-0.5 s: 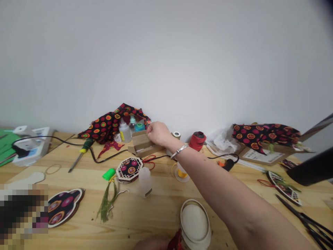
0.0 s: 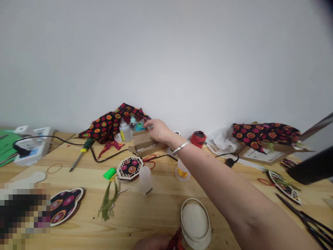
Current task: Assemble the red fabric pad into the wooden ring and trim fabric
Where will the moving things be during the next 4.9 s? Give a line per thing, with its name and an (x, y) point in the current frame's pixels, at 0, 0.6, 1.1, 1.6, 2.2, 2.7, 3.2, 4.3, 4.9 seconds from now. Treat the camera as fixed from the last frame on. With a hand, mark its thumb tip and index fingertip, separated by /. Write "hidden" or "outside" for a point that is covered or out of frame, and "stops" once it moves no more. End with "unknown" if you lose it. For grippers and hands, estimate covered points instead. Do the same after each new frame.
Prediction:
red patterned fabric pad: hidden outside outside outside outside outside outside (200, 226) (199, 226)
thin wooden ring: (195, 219) (195, 219) (197, 218) (198, 218) (238, 207) (246, 208) stops
right hand: (141, 129)/(142, 126) (204, 209)/(203, 195) (197, 241)/(197, 195) (198, 240)/(196, 194) (240, 218)/(238, 191) outside outside (206, 208)/(207, 214) (204, 206)/(205, 211)

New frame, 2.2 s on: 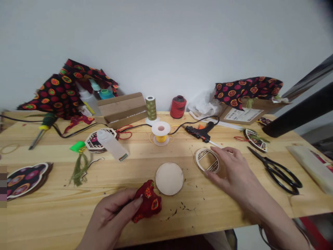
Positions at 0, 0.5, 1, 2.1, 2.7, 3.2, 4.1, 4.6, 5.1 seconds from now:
red patterned fabric pad: (148, 201) (159, 212) (173, 225) (171, 180) stops
right hand: (208, 169)/(210, 149) (177, 207)/(172, 200) (182, 207)/(183, 208) (179, 166)/(179, 170) (177, 165)/(178, 168) (176, 162)/(178, 167) (189, 169)/(170, 167) (189, 175)/(167, 176) (181, 179)/(163, 179)

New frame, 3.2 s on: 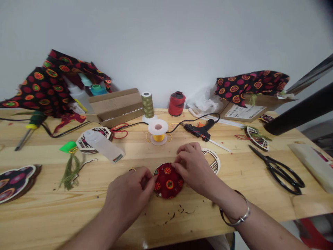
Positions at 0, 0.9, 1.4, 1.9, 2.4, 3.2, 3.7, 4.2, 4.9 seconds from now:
thin wooden ring: (210, 159) (210, 159) (210, 159) (210, 159) (210, 159) (210, 159) (210, 159) (208, 164) (175, 175)
left hand: (152, 176)/(149, 185) (145, 184)/(154, 180) (144, 176)/(148, 169) (143, 179)/(147, 171) (147, 176)/(149, 166) (158, 182)/(165, 178) (153, 182)/(166, 177) (147, 173)/(155, 163) (144, 173)/(151, 164)
right hand: (174, 163)/(176, 167) (187, 170)/(168, 168) (187, 177)/(164, 178) (179, 180)/(160, 182) (193, 168)/(170, 166) (197, 173)/(178, 180) (220, 157)/(219, 150) (205, 172)/(204, 174) (183, 189)/(182, 195)

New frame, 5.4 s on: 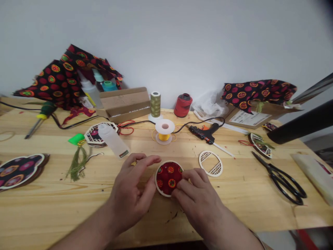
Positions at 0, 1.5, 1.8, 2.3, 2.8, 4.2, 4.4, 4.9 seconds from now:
left hand: (152, 174)/(161, 160) (163, 193)/(164, 155) (163, 192)/(165, 156) (164, 189)/(166, 156) stops
right hand: (174, 193)/(174, 199) (179, 193)/(171, 156) (181, 189)/(173, 154) (179, 190)/(171, 156) (180, 187)/(172, 156) (178, 190)/(169, 158) stops

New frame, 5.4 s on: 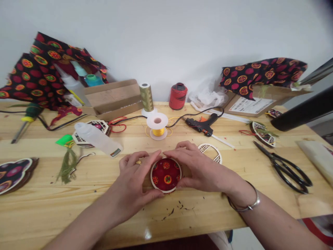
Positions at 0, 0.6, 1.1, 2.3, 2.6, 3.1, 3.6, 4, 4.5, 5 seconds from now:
right hand: (173, 187)/(161, 156) (173, 187)/(161, 157) (173, 188)/(164, 157) (180, 175)/(167, 151) (182, 170)/(170, 151) (182, 163)/(170, 150) (180, 166)/(170, 151) (180, 165)/(170, 150) (181, 165)/(170, 151) (182, 162)/(172, 148)

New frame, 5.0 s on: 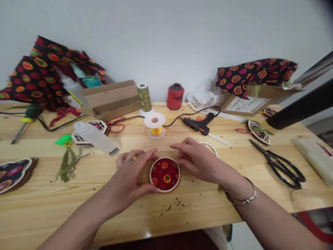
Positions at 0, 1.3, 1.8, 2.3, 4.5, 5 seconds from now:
left hand: (159, 184)/(158, 151) (140, 163)/(137, 175) (136, 164)/(149, 154) unknown
right hand: (179, 160)/(169, 147) (186, 138)/(194, 151) (188, 142)/(179, 133) (235, 95)/(229, 85) unknown

